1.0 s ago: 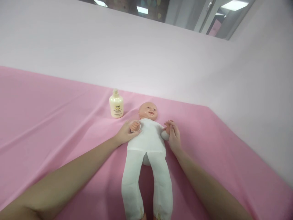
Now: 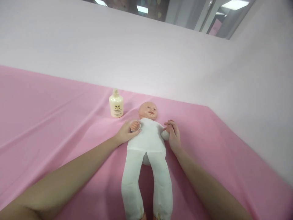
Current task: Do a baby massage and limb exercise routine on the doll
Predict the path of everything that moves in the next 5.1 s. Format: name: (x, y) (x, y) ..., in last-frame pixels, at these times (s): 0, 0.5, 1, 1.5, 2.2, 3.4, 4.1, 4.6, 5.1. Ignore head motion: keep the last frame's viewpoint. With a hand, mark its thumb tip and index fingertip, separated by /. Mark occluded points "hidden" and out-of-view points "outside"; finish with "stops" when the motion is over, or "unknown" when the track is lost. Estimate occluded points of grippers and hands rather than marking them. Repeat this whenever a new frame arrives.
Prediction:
right hand: (170, 125)/(166, 125) (170, 125)/(167, 125) (170, 124)/(167, 125) (170, 124)/(167, 124) (169, 125)/(169, 119) (172, 124)/(161, 126) (165, 129)/(158, 125) (160, 131)/(158, 125) (160, 131)/(158, 125)

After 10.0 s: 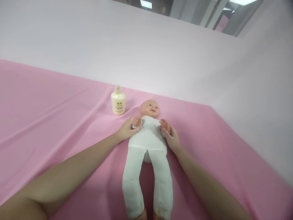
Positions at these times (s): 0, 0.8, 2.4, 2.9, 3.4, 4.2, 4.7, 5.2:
left hand: (143, 127)/(141, 125) (144, 127)/(140, 125) (142, 124)/(140, 123) (124, 110)/(123, 109) (133, 116)/(129, 108) (138, 124)/(144, 118) (126, 114)/(120, 106) (135, 125)/(143, 117)
right hand: (162, 128)/(160, 121) (162, 128)/(161, 121) (166, 125)/(164, 120) (183, 123)/(181, 117) (171, 124)/(176, 117) (160, 129)/(160, 122) (179, 124)/(186, 120) (161, 129)/(162, 121)

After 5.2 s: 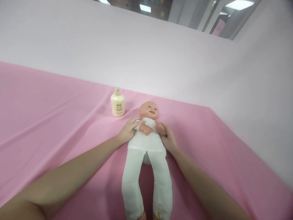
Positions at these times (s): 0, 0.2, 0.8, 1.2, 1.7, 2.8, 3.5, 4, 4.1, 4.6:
left hand: (135, 126)/(142, 119) (134, 127)/(144, 121) (128, 117)/(125, 110) (133, 120)/(132, 112) (137, 125)/(143, 118) stops

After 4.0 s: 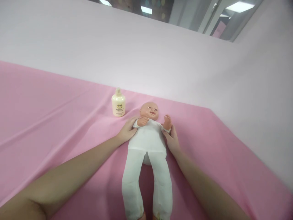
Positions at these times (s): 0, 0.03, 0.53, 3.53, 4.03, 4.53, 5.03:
left hand: (138, 127)/(142, 119) (138, 127)/(142, 119) (138, 127)/(142, 119) (140, 120)/(143, 113) (142, 128)/(150, 124) (130, 117)/(128, 110) (139, 127)/(143, 120)

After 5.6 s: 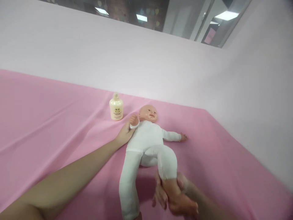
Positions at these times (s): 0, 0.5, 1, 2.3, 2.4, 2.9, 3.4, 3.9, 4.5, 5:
left hand: (136, 126)/(137, 120) (135, 125)/(132, 117) (135, 132)/(145, 128) (137, 132)/(145, 129) (136, 132)/(145, 129) (135, 124)/(134, 119) (136, 126)/(136, 122) (139, 131)/(143, 125) (136, 126)/(135, 120) (138, 133)/(141, 125)
right hand: (179, 182)/(157, 185) outside unknown

